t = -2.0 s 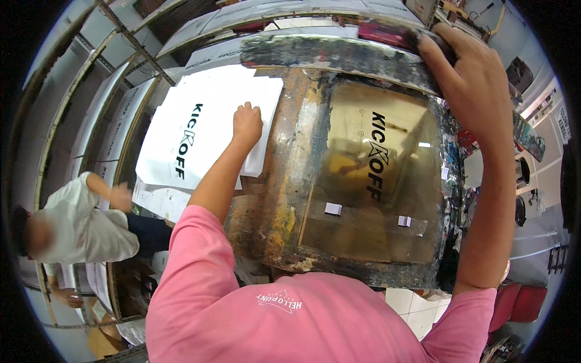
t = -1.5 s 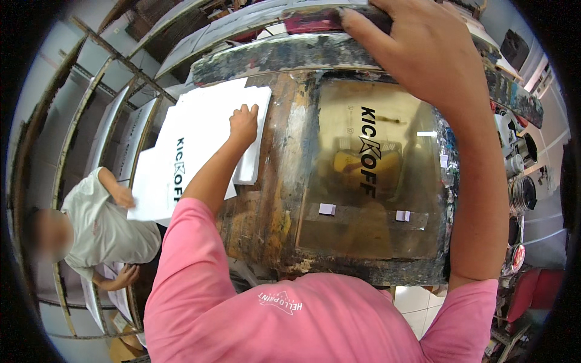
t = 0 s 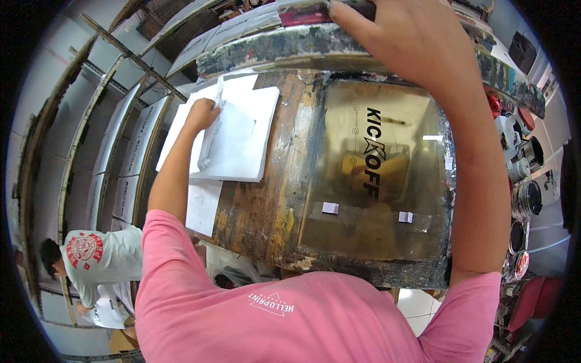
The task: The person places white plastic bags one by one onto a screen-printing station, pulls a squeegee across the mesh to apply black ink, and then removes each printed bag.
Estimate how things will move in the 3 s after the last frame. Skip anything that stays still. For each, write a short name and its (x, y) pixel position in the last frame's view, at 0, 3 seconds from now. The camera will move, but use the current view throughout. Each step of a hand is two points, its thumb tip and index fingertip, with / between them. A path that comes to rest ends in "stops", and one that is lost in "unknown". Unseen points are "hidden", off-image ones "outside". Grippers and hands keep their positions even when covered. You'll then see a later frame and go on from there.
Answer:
ink-stained screen-printing frame: (340, 45) (348, 63)
white KICKOFF plastic bag: (207, 132) (370, 153)
left hand: (218, 111)/(210, 113) (308, 138)/(289, 132)
right hand: (338, 4)/(384, 39) outside/(393, 17)

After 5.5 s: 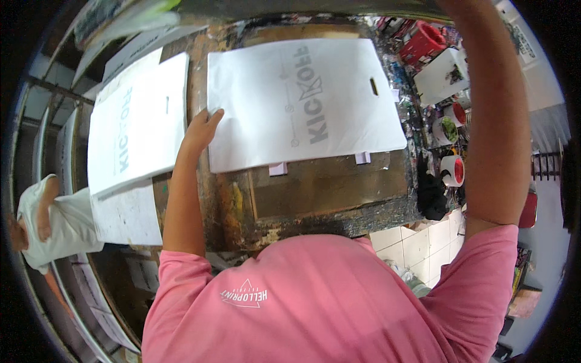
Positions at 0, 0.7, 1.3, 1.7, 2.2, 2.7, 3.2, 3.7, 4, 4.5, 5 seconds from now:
ink-stained screen-printing frame: (263, 9) outside (306, 103) (306, 105) (304, 109) (306, 108) (311, 74) outside outside outside (233, 11)
wooden-handled squeegee: hidden hidden (322, 134) (321, 176) (304, 85) (301, 60) (336, 113) outside outside outside outside
white KICKOFF plastic bag: (304, 102) (296, 102) (246, 109) (213, 116) (213, 116) (213, 116) (213, 116) (213, 116) (305, 102) (257, 103) (157, 164)
left hand: (221, 112)/(213, 115) (207, 88)/(188, 85) (169, 207)/(229, 182) (201, 206)/(241, 190) (205, 217)/(245, 203) (199, 220)/(234, 210) (142, 221)/(191, 173) (281, 183)/(242, 154) (278, 174)/(242, 146) (166, 166)/(153, 153) (118, 185)/(96, 183)

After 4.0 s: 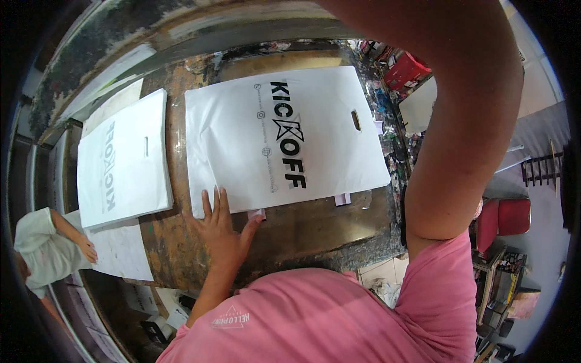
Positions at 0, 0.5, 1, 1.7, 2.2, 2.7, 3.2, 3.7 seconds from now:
ink-stained screen-printing frame: (218, 23) (161, 45) (186, 72) (284, 141) (287, 141) (289, 139) (285, 144) (288, 146)
wooden-handled squeegee: outside outside outside (271, 59) (291, 156) (300, 219) (277, 83) (278, 77)
white KICKOFF plastic bag: (286, 138) (236, 143) (143, 202) (126, 232) (126, 232) (126, 232) hidden hidden
left hand: (258, 217)/(221, 190) (148, 212)/(136, 198) (106, 224)/(86, 219) (195, 252)/(223, 235) (190, 261)/(223, 244) (184, 256)/(229, 233) (188, 269)/(227, 241) (185, 268)/(223, 248)
right hand: outside outside outside (261, 64)/(256, 55) (282, 169)/(280, 152) (291, 232)/(289, 213) (262, 91)/(267, 80) (259, 85)/(269, 75)

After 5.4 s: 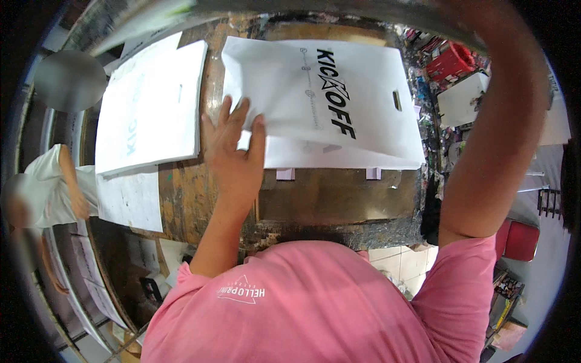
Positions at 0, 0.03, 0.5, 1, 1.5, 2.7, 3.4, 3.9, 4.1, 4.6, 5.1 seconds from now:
ink-stained screen-printing frame: (272, 9) (274, 1) (242, 15) (302, 108) (320, 108) (327, 115) (303, 65) (272, 14) (236, 13) (251, 35) (316, 102)
wooden-handled squeegee: hidden hidden outside (334, 164) (325, 108) (338, 159) hidden hidden hidden outside (327, 184)
white KICKOFF plastic bag: (322, 98) (320, 95) (200, 145) (117, 194) (117, 194) hidden hidden hidden hidden hidden hidden
white KICKOFF plastic bag: (304, 156) (304, 156) (304, 156) (304, 156) (304, 156) (304, 156) (304, 156) (320, 100) (284, 104) (156, 134) (124, 165)
left hand: (259, 126)/(245, 106) (250, 124)/(240, 105) (124, 180)/(116, 169) (189, 199)/(243, 169) (211, 213)/(252, 198) (168, 224)/(219, 184) (295, 193)/(257, 154) (270, 137)/(247, 114) (202, 140)/(189, 124) (107, 166)/(94, 160) (213, 202)/(252, 188)

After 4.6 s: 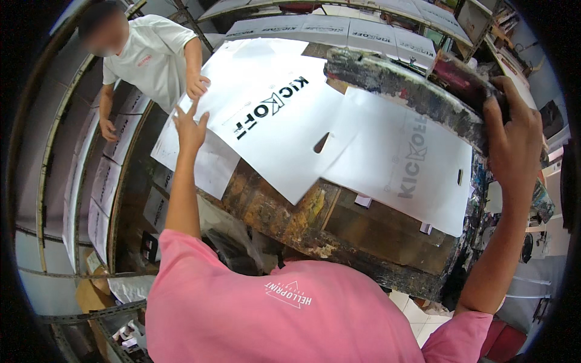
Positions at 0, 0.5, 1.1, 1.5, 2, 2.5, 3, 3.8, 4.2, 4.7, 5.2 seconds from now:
ink-stained screen-printing frame: (418, 91) (411, 155) (405, 168) (408, 165) (438, 149) (445, 93) (449, 86) (426, 101) (416, 157) (406, 163) (402, 165)
wooden-handled squeegee: (472, 80) (396, 219) (421, 104) (421, 108) (453, 139) hidden hidden (467, 94) (401, 214) (414, 141) (420, 91)
white KICKOFF plastic bag: (268, 113) (234, 120) (234, 120) (234, 120) hidden hidden hidden hidden hidden hidden hidden
white KICKOFF plastic bag: (404, 159) (404, 159) (404, 159) (404, 159) (404, 159) (404, 159) (433, 145) (271, 106) (259, 95) stops
left hand: (207, 112)/(197, 99) (299, 193)/(329, 200) (277, 208)/(301, 223) (274, 203)/(305, 223) (237, 144)/(337, 127) (364, 219)/(349, 171) (377, 141)/(370, 126) (252, 123)/(242, 100) (297, 185)/(332, 189) (288, 198)/(319, 206) (267, 204)/(292, 220)
right hand: (488, 99)/(502, 80) (388, 230)/(395, 216) (411, 103)/(418, 100) (409, 107)/(417, 105) (459, 152)/(474, 150) (494, 77)/(495, 99) (494, 61)/(499, 90) (480, 107)/(495, 73) (397, 220)/(405, 210) (401, 146)/(410, 138) (408, 88)/(415, 85)

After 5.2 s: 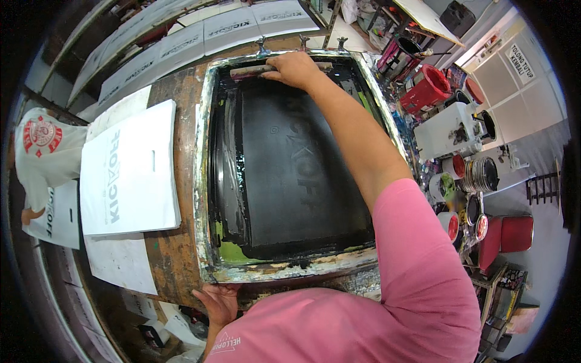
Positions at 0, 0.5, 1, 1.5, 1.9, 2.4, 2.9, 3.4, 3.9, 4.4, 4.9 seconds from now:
ink-stained screen-printing frame: (295, 168) (313, 181) (262, 189) (200, 76) (170, 109) (240, 177) (295, 164) (292, 163) (299, 168) (260, 209) (156, 92)
wooden-handled squeegee: (280, 70) (320, 231) (260, 103) (270, 33) outside (307, 174) (305, 215) (285, 76) (305, 141) (310, 186) hidden
white KICKOFF plastic bag: (268, 240) (268, 240) (268, 240) (288, 166) (213, 188) (133, 184) stops
white KICKOFF plastic bag: hidden hidden hidden (284, 227) (284, 227) (284, 227) (284, 227) (284, 227) (284, 227) (284, 227) (279, 172)
left hand: (187, 290)/(216, 291) (177, 293)/(216, 253) (271, 260)/(225, 219) (242, 209)/(224, 191) (120, 226)/(114, 213) (160, 272)/(168, 217) (201, 268)/(239, 254) (194, 283)/(234, 267) (190, 286)/(230, 256) (220, 281)/(207, 213) (257, 217)/(231, 191)
right hand: (263, 76)/(272, 66) (303, 236)/(319, 213) (277, 112)/(333, 57) unknown

